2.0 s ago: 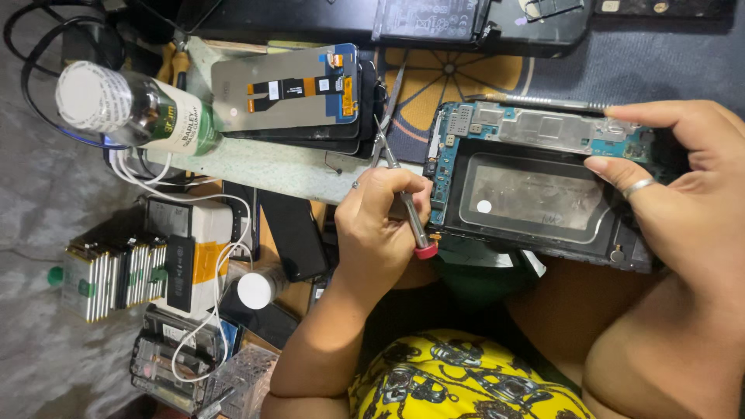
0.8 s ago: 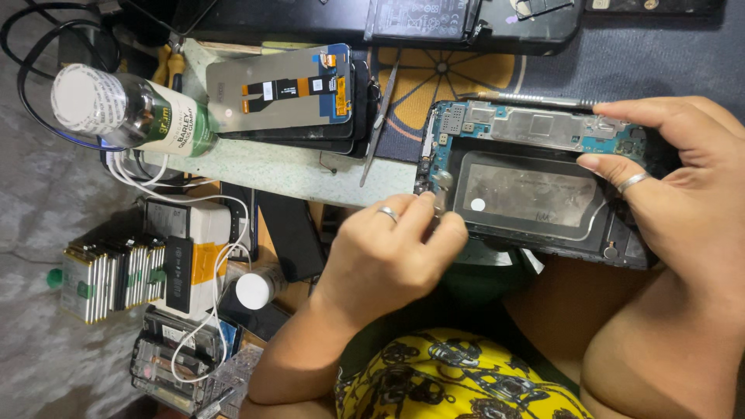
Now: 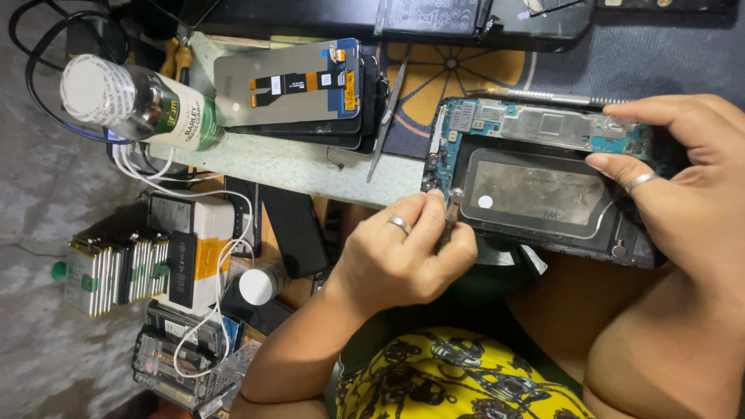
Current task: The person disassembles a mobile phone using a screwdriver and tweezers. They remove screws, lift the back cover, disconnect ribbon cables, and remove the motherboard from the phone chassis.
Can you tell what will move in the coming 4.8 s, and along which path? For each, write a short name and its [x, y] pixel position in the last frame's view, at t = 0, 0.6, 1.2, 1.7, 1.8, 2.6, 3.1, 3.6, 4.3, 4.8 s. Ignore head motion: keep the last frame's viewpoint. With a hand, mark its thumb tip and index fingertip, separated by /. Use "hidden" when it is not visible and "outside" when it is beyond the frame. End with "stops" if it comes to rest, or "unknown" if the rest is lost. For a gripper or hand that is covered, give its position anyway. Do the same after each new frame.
silver screwdriver with red cap: [451, 216] [389, 215] [385, 199] [388, 199] [393, 193] [380, 135] [399, 130] [384, 135] [383, 145] [347, 163]
long teal motherboard: [541, 125] [545, 126] [565, 115] [581, 91] [576, 87] [596, 56] [609, 59] [602, 50] [585, 155] [584, 155]
left hand: [456, 227]/[455, 222] [417, 200]/[399, 199] [412, 191]/[395, 187] [416, 187]/[400, 179] [423, 181]/[405, 172] [424, 143]/[393, 129] [435, 131]/[411, 117] [421, 132]/[393, 117] [416, 136]/[391, 126] [372, 150]/[372, 134]
right hand: [593, 160]/[618, 121] [595, 161]/[625, 121] [627, 153]/[662, 121] [633, 140]/[668, 93] [626, 138]/[662, 89] [636, 124]/[688, 66] [665, 116]/[702, 57] [699, 133]/outside [695, 130]/[683, 94] [670, 109]/[682, 70]

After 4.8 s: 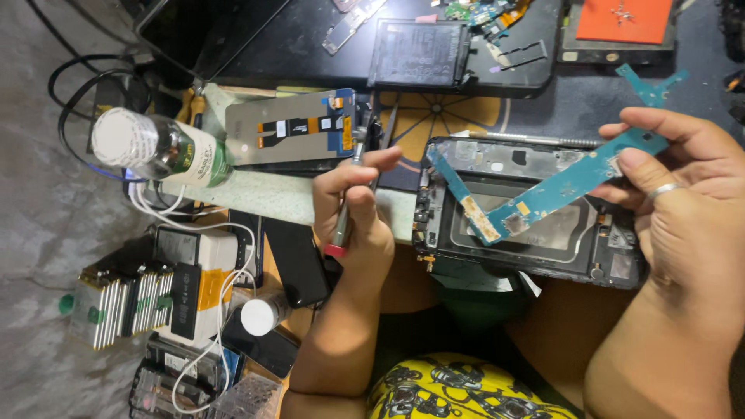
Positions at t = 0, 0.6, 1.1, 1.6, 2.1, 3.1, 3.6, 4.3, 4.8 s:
silver screwdriver with red cap: [348, 200] [376, 188] [390, 205] [389, 212] [357, 214] [85, 165] [268, 47] [439, 216] [421, 211]
long teal motherboard: [559, 189] [569, 187] [564, 188] [565, 193] [574, 188] [579, 175] [572, 183] [590, 166] [590, 171]
left hand: [370, 189]/[369, 174] [438, 177]/[422, 177] [435, 190]/[433, 190] [440, 188]/[434, 201] [422, 196]/[396, 188] [166, 129]/[147, 123] [313, 49]/[302, 41] [505, 227]/[495, 195] [502, 229]/[481, 194]
right hand: [627, 149]/[633, 116] [648, 145]/[663, 118] [609, 159]/[648, 113] [610, 163]/[647, 120] [619, 159]/[661, 113] [628, 151]/[666, 104] [618, 156]/[659, 108] [655, 141]/[717, 86] [659, 153]/[729, 82]

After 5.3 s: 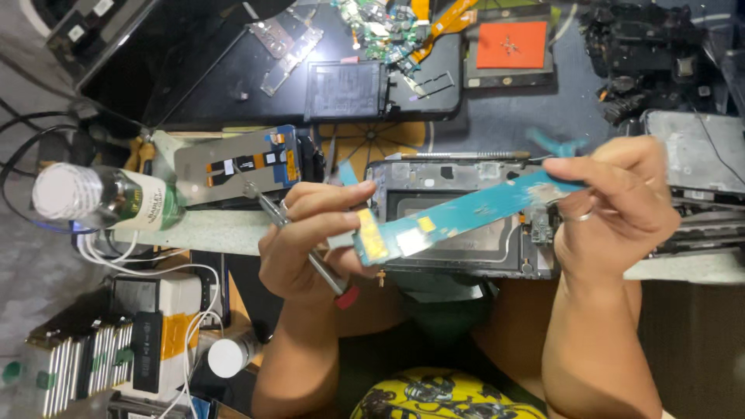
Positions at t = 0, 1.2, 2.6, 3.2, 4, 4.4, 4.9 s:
silver screwdriver with red cap: [305, 248] [317, 209] [292, 223] [297, 278] [350, 230] [352, 208] [346, 201]
long teal motherboard: [471, 211] [423, 146] [361, 132] [380, 192] [437, 220] [428, 204] [429, 198]
black phone chassis: [460, 227] [460, 227] [504, 259] [527, 292] [548, 320] [593, 364] [536, 377]
left hand: [367, 266]/[345, 218] [351, 177]/[324, 152] [318, 191]/[291, 174] [329, 249]/[308, 222] [376, 216]/[360, 227] [356, 209]/[356, 217] [376, 220]/[360, 209]
right hand: [544, 186]/[554, 168] [563, 171]/[557, 167] [578, 308]/[564, 299] [613, 351]/[609, 337] [646, 378]/[637, 366] outside outside

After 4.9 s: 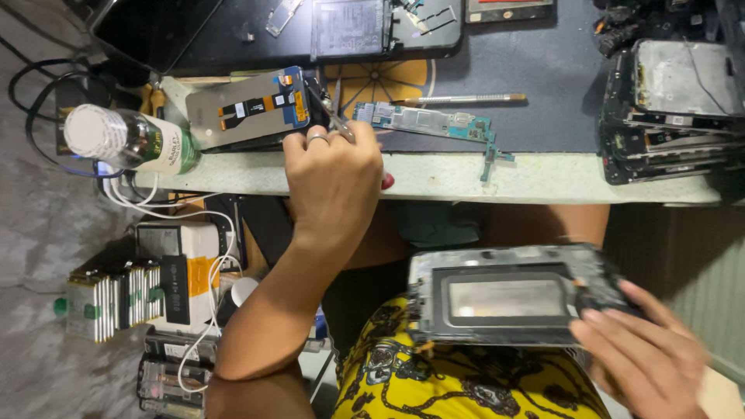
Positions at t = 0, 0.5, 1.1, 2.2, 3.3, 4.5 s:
silver screwdriver with red cap: [347, 134] [420, 305] [396, 345] [401, 123] [334, 122] [298, 187]
long teal motherboard: [424, 121] [417, 127] [417, 127] [432, 119] [405, 88] [480, 91]
black phone chassis: [518, 296] [489, 282] [488, 251] hidden hidden hidden
left hand: [375, 152]/[360, 141] [435, 334]/[440, 304] [427, 295]/[429, 290] [411, 124]/[420, 109] [373, 104]/[374, 85] [344, 161]/[326, 151]
right hand: [590, 345]/[583, 325] [558, 325]/[555, 306] [625, 273]/[575, 249] [450, 184]/[435, 182] [400, 237]/[402, 241] [556, 130]/[562, 100]

